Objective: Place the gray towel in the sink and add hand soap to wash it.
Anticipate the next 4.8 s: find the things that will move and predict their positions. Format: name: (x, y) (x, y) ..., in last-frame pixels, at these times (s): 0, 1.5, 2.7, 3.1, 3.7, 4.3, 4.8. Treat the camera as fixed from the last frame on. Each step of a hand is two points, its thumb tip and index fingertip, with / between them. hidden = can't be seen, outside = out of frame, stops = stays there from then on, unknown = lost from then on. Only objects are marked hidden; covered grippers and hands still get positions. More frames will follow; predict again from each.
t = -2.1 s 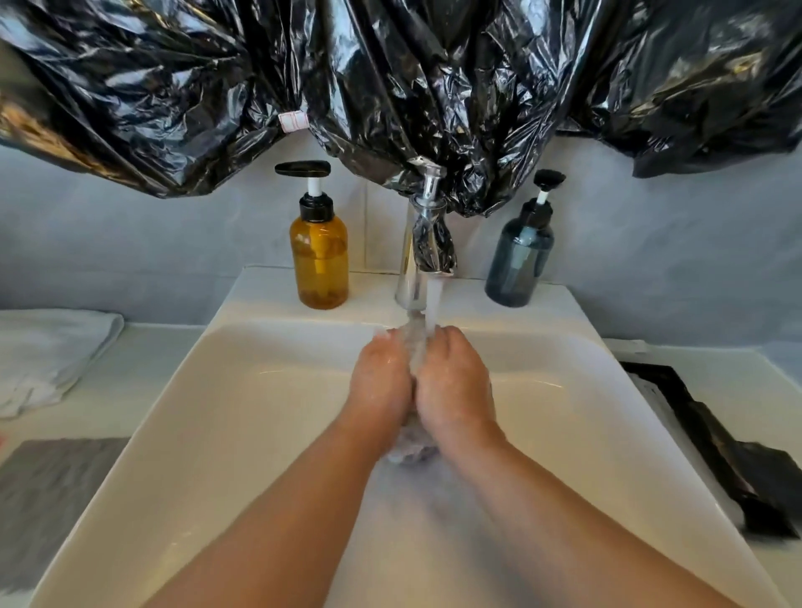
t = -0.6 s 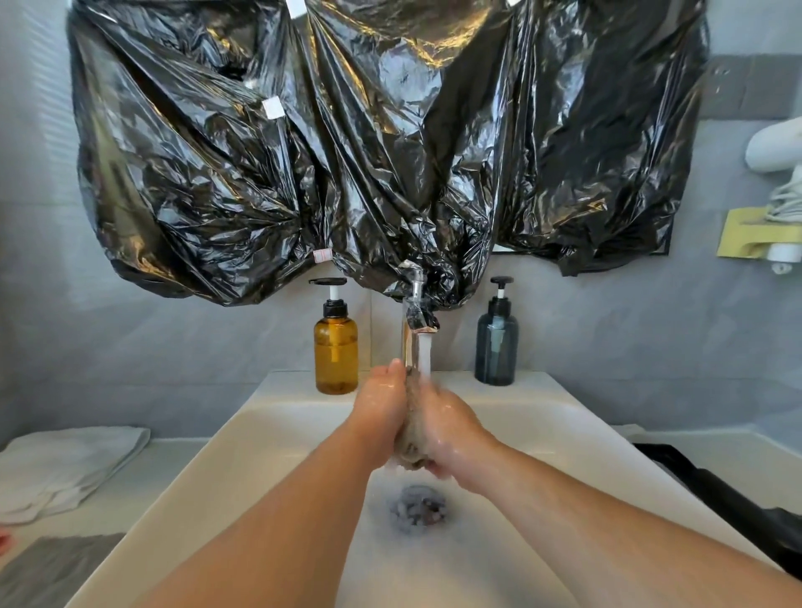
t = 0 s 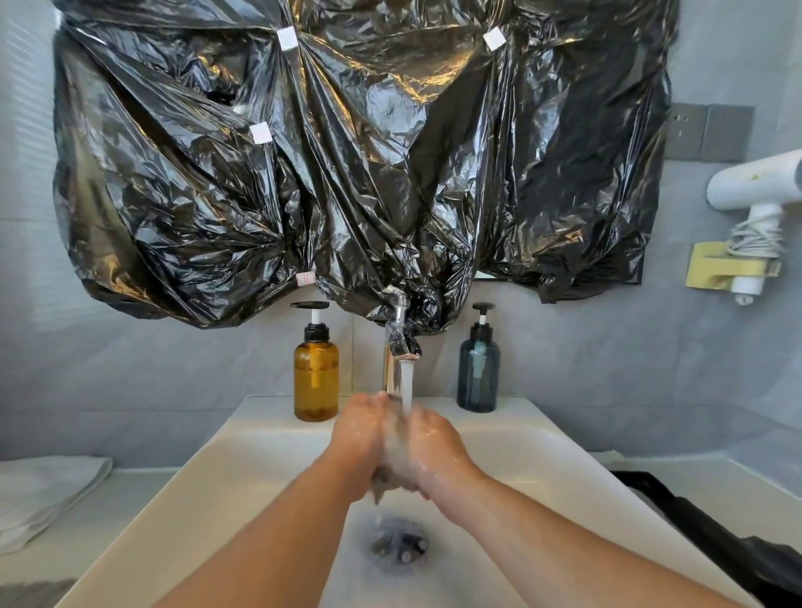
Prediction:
gray towel: (395, 454) (394, 441) (397, 439) (402, 429) (392, 449) (388, 439) (373, 436)
left hand: (413, 411)/(401, 416) (352, 375)/(364, 382) (394, 385)/(406, 395) (403, 393)/(403, 407) (407, 395)/(421, 411) (388, 395)/(401, 409) (360, 369)/(370, 391)
right hand: (404, 398)/(393, 423) (417, 376)/(420, 398) unknown

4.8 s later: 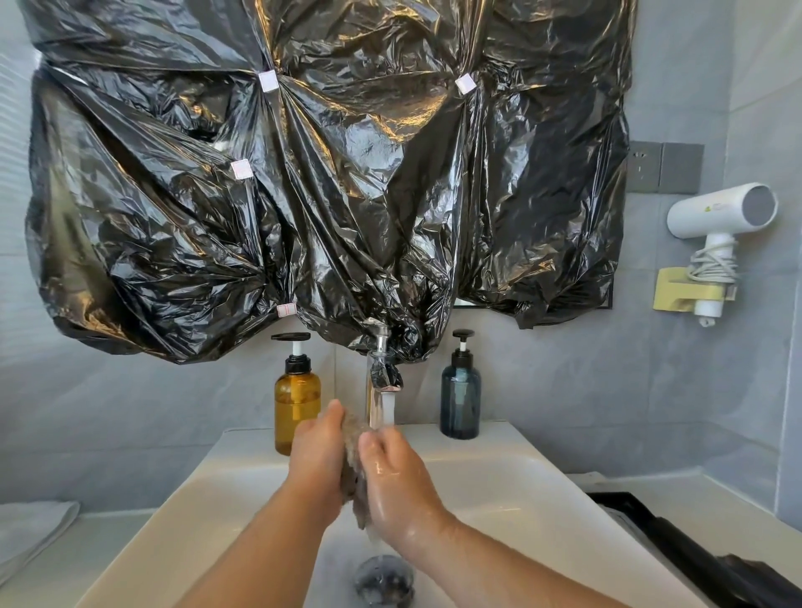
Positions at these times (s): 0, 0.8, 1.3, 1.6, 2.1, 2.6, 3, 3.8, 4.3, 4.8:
gray towel: (355, 473) (374, 480) (368, 477) (384, 483) (374, 459) (369, 477) (389, 479) (372, 498) (378, 477) (383, 487)
left hand: (341, 404)/(351, 425) (377, 422)/(392, 434) (348, 406)/(361, 426) (396, 439)/(411, 461) (363, 426)/(372, 414) (358, 403)/(373, 429) (397, 445)/(408, 472) (381, 418)/(393, 433) (379, 425)/(370, 428) (404, 411)/(431, 456)
right hand: (358, 429)/(350, 448) (378, 423)/(364, 441) (380, 424)/(366, 448) (404, 416)/(393, 439) (407, 426)/(392, 438) (374, 419)/(354, 449) (432, 413)/(418, 421) (374, 412)/(362, 437) (391, 427)/(379, 436) (410, 404)/(384, 428)

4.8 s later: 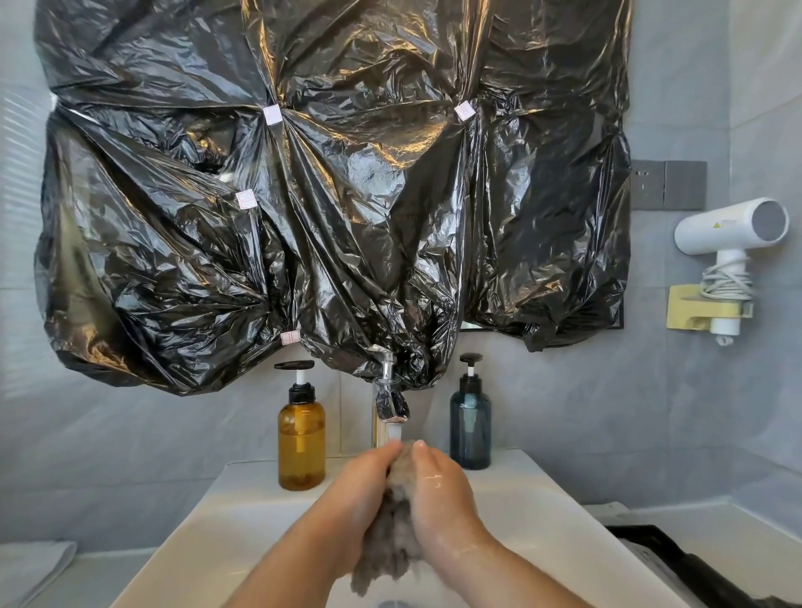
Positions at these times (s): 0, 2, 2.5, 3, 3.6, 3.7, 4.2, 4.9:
gray towel: (391, 527) (387, 510) (393, 499) (400, 485) (381, 511) (389, 514) (388, 475) (393, 496)
left hand: (412, 443)/(440, 493) (382, 459)/(392, 463) unknown

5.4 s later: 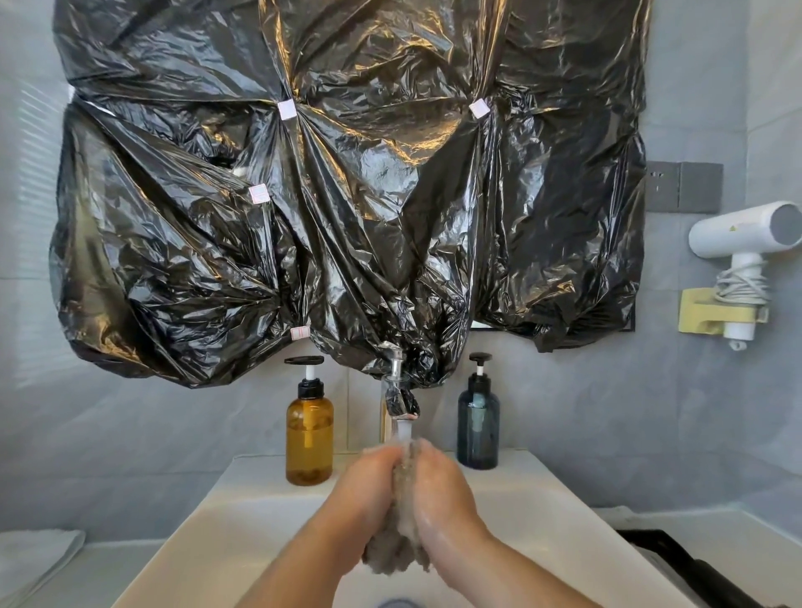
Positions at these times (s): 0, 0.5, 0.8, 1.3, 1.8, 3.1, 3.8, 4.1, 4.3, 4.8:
gray towel: (400, 519) (365, 481) (384, 495) (389, 491) (394, 514) (396, 515) (381, 487) (391, 482) (396, 503) (407, 479)
left hand: (400, 447)/(427, 478) (354, 455)/(374, 464) (382, 455)/(403, 467) (373, 441)/(397, 455) (401, 461)/(414, 471) (411, 464)/(431, 494) (364, 451)/(367, 437) (366, 415)/(374, 444) (391, 440)/(404, 442) (392, 429)/(402, 467)
right hand: (410, 441)/(382, 464) (363, 464)/(370, 434) (403, 433)/(389, 452) (400, 438)/(391, 447) (409, 439)/(403, 458) (423, 440)/(397, 463) (397, 473)/(360, 489) (422, 436)/(374, 461) (404, 442)/(383, 461) (427, 454)/(405, 455)

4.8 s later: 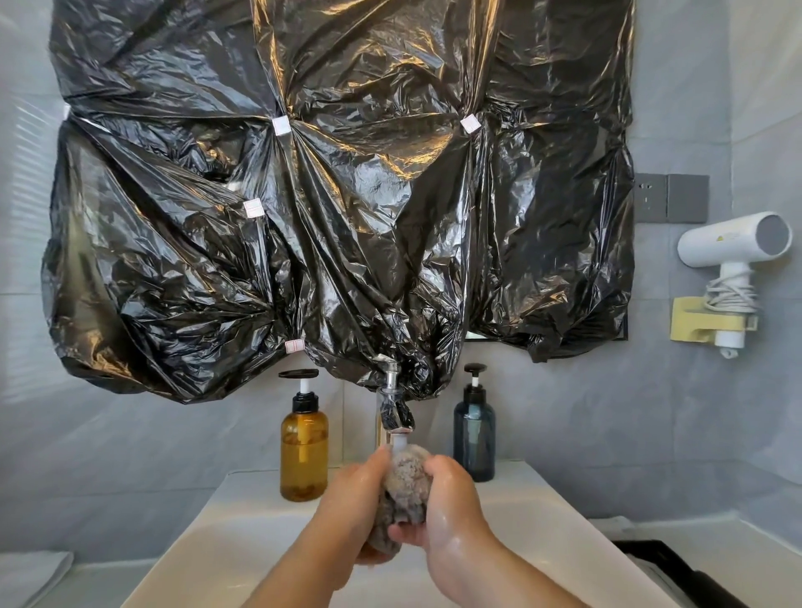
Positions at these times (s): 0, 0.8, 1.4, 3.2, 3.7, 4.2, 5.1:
gray towel: (402, 494) (403, 510) (399, 524) (381, 519) (414, 485) (392, 500) (402, 531)
left hand: (387, 443)/(397, 482) (396, 459)/(417, 488) (400, 493)/(416, 502) (365, 449)/(378, 469) unknown
right hand: (423, 468)/(400, 469) (420, 444)/(387, 466) (417, 458)/(407, 482) (392, 470)/(379, 475) (424, 466)/(397, 466) (396, 474)/(383, 495) (422, 455)/(412, 484)

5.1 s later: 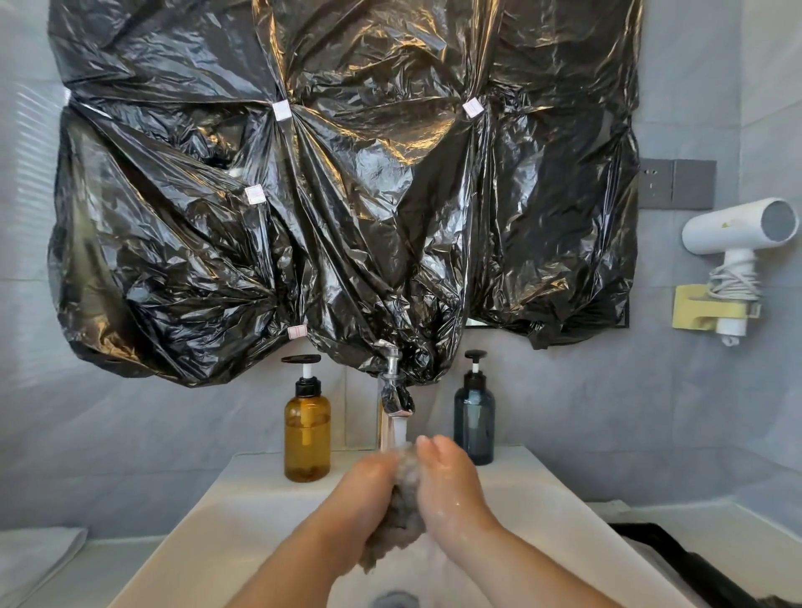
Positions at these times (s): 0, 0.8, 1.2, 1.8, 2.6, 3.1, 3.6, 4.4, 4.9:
gray towel: (401, 509) (385, 515) (404, 483) (371, 464) (377, 487) (402, 494) (407, 485) (408, 500) (383, 479)
left hand: (415, 455)/(429, 508) (375, 440)/(388, 453) (394, 423)/(421, 457) (347, 425)/(367, 428) (378, 431)/(369, 441) (416, 460)/(432, 490) (378, 454)/(390, 460) (406, 499)/(415, 484) (369, 426)/(381, 431)
right hand: (421, 437)/(412, 465) (402, 446)/(380, 462) (426, 422)/(422, 416) (406, 432)/(357, 487) (389, 436)/(357, 472) (430, 427)/(406, 449) (430, 394)/(437, 438) (419, 452)/(409, 461) (403, 437)/(382, 454)

